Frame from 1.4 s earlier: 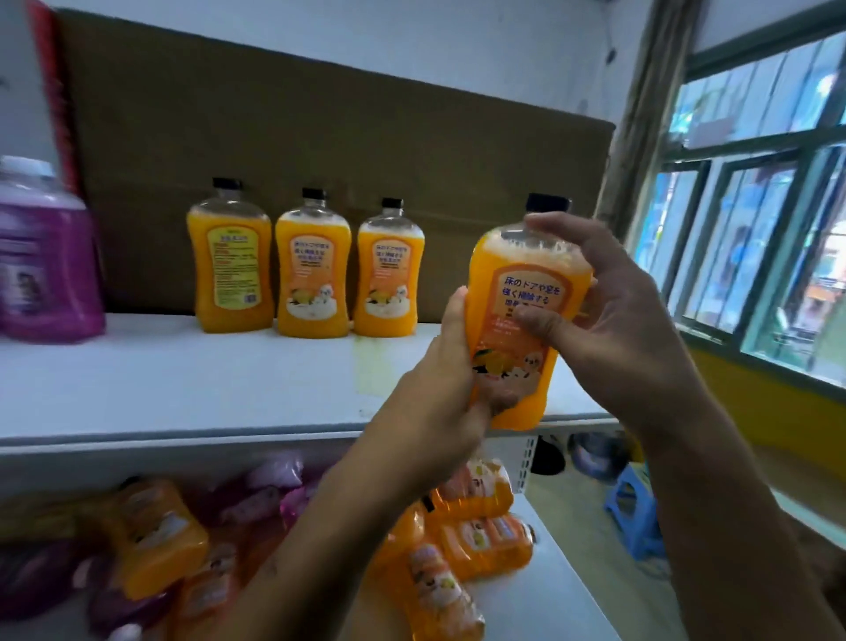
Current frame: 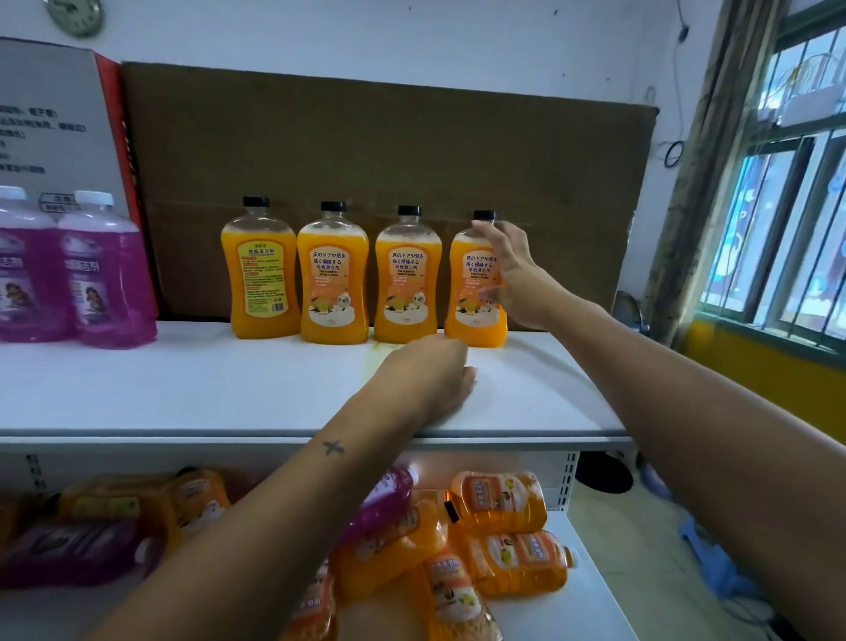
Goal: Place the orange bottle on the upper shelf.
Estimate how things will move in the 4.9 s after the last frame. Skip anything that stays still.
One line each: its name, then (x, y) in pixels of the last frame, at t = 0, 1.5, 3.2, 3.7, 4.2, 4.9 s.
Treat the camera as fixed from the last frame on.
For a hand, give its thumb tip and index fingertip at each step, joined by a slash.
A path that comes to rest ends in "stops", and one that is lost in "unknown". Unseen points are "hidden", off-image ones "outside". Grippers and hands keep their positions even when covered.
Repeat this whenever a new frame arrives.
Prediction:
opaque orange bottle with black cap: (478, 284) (463, 319) (463, 319) (463, 319) (463, 319) hidden
clear orange bottle with white cap: hidden (307, 610) (397, 624) (225, 551) outside hidden
left hand: (476, 363)/(464, 359) (302, 580)/(321, 555) outside/(411, 617) unknown
right hand: (483, 293)/(471, 223) outside/(300, 618) (426, 634)/(431, 487) unknown

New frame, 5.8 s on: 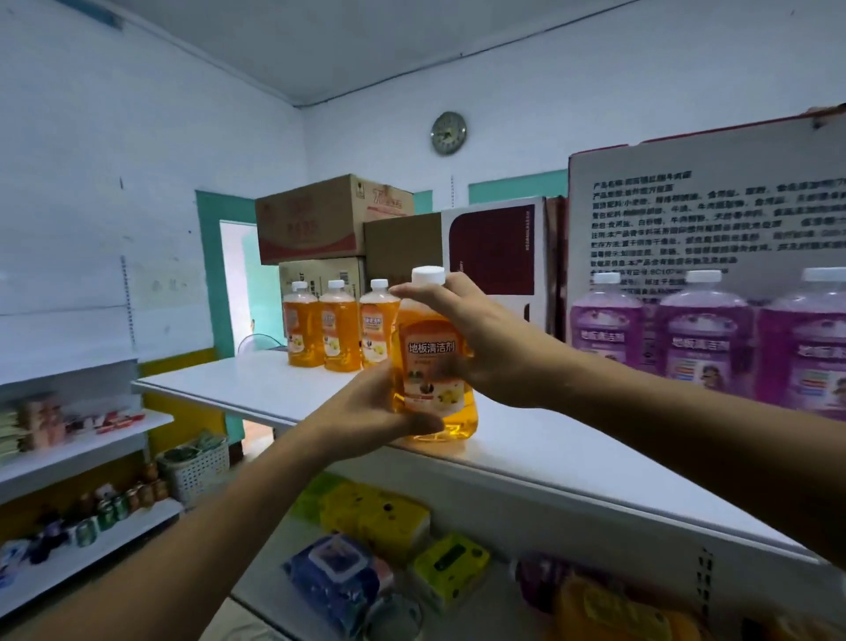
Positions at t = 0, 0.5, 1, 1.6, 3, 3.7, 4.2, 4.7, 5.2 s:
clear orange bottle with white cap: (434, 359) (425, 352) (423, 338) (418, 335) (426, 351) stops
opaque orange bottle with black cap: (621, 611) (621, 611) (621, 611) (621, 611) (621, 611) (614, 623) (506, 630) outside hidden
left hand: (448, 414)/(446, 363) (432, 392)/(434, 355) (403, 400)/(411, 396) (399, 395)/(412, 395) (549, 632)/(554, 615) (555, 622)/(552, 568) outside/(495, 614) outside unknown
right hand: (441, 361)/(392, 288) (436, 361)/(405, 293) (429, 354)/(407, 290) (428, 356)/(408, 285) outside outside/(646, 605) outside outside unknown

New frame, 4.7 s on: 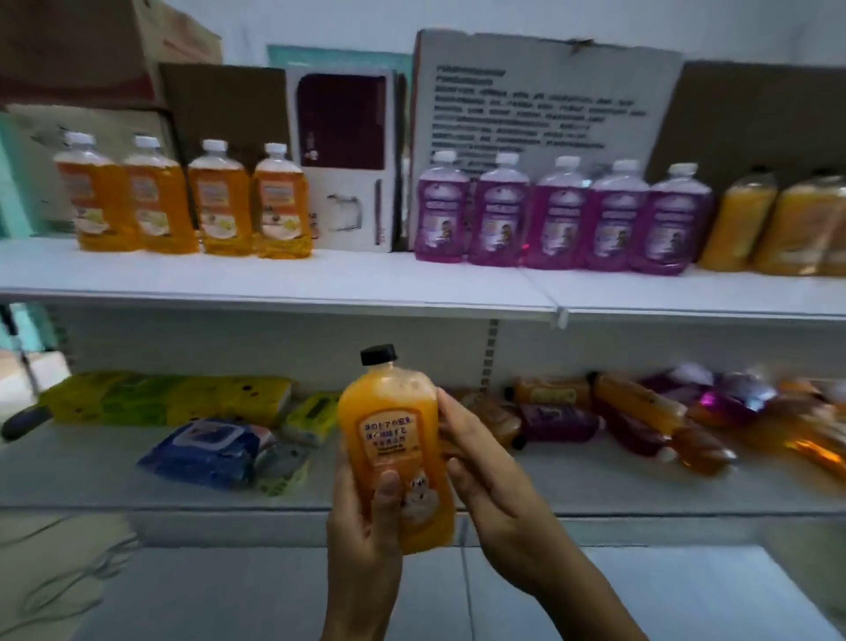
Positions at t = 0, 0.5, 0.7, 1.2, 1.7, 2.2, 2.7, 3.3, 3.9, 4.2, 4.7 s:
opaque orange bottle with black cap: (395, 452) (681, 467) (839, 458) outside outside outside outside outside stops
left hand: (393, 478)/(371, 426) (719, 508)/(632, 402) outside/(769, 397) outside outside outside outside outside outside outside outside/(840, 441)
right hand: (443, 455)/(436, 385) (688, 441)/(706, 362) outside outside outside outside outside outside outside outside outside/(840, 437)

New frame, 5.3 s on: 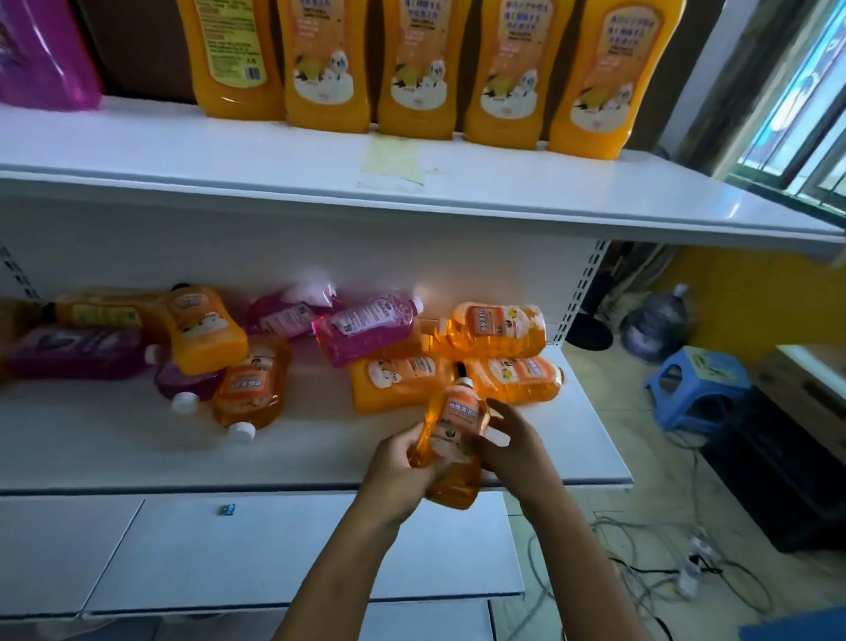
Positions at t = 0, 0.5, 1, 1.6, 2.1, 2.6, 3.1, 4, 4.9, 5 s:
clear orange bottle with white cap: (452, 443) (504, 442) (527, 395) (285, 391) outside outside hidden outside outside outside
left hand: (462, 441)/(455, 420) (469, 461)/(480, 425) (490, 451)/(482, 364) (247, 466)/(231, 357) outside unknown
right hand: (465, 427)/(475, 395) (520, 411)/(531, 363) (540, 342)/(560, 287) (271, 341)/(312, 269) outside unknown

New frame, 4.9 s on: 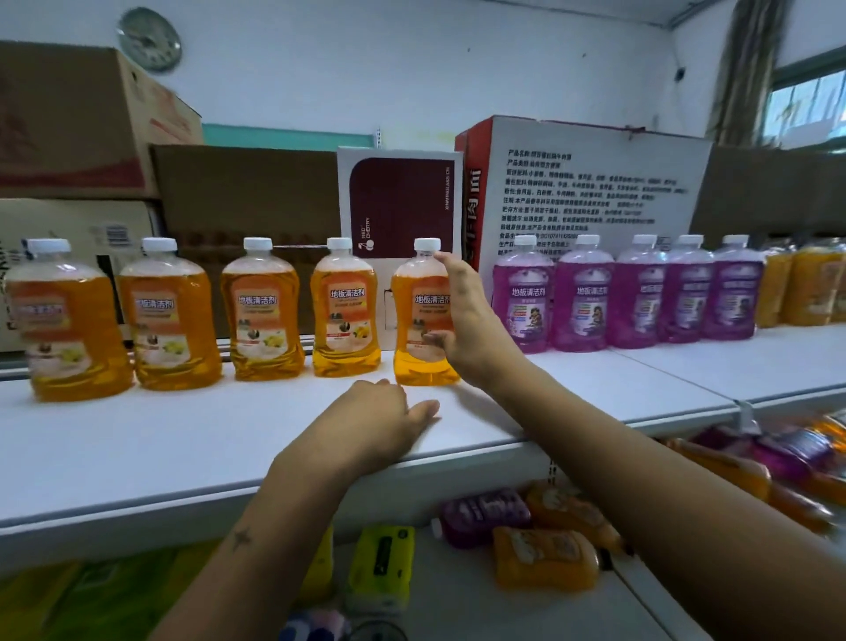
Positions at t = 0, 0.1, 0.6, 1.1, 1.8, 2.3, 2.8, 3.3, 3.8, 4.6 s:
clear orange bottle with white cap: (427, 317) (421, 314) (412, 307) (411, 307) (408, 310) (408, 310) (408, 310) (408, 310) (408, 310) hidden
opaque orange bottle with black cap: (546, 558) (546, 558) (546, 558) (546, 558) (546, 558) (546, 558) (548, 557) (527, 593) outside outside
left hand: (434, 397)/(401, 413) (434, 398)/(403, 409) (435, 399)/(404, 398) (434, 398)/(402, 406) (509, 537)/(526, 508) (560, 603)/(555, 548) (529, 581)/(514, 523) (500, 640)/(479, 571) outside/(561, 611) outside
right hand: (435, 337)/(431, 256) (434, 333)/(424, 254) (426, 329)/(416, 252) (424, 334)/(427, 244) (637, 557)/(644, 487) (603, 602)/(617, 559) (557, 549)/(575, 534) (538, 579)/(549, 548) (609, 622)/(627, 581) outside

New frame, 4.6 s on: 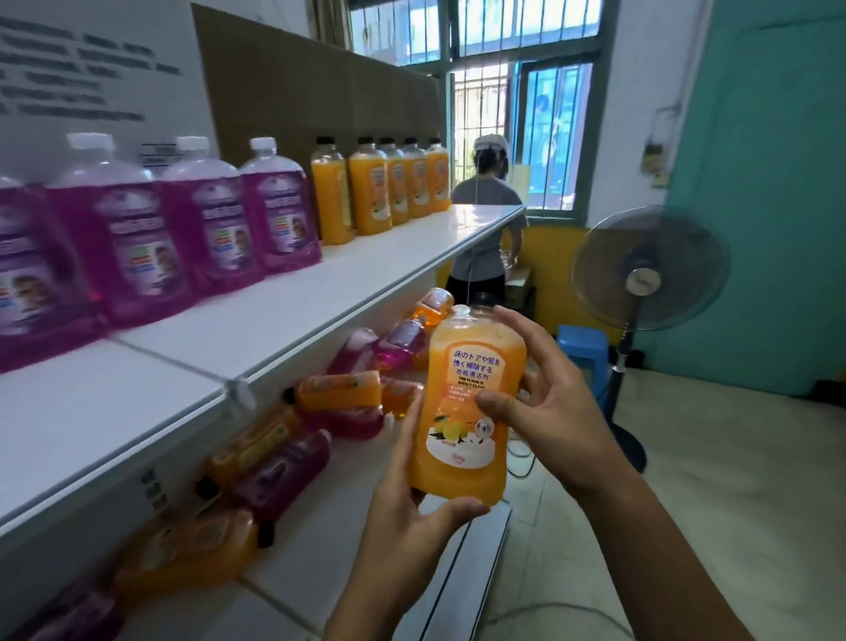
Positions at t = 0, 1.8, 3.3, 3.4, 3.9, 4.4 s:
opaque orange bottle with black cap: (467, 407) (370, 217) (307, 207) stops
left hand: (492, 501)/(431, 393) (423, 228)/(387, 190) (448, 227)/(430, 212) (463, 242)/(452, 218) (430, 392)/(423, 359) (397, 402)/(379, 384)
right hand: (476, 393)/(498, 308) (415, 207)/(420, 140) (459, 214)/(451, 184) (478, 218)/(472, 193) (458, 345)/(461, 328) (422, 414)/(402, 383)

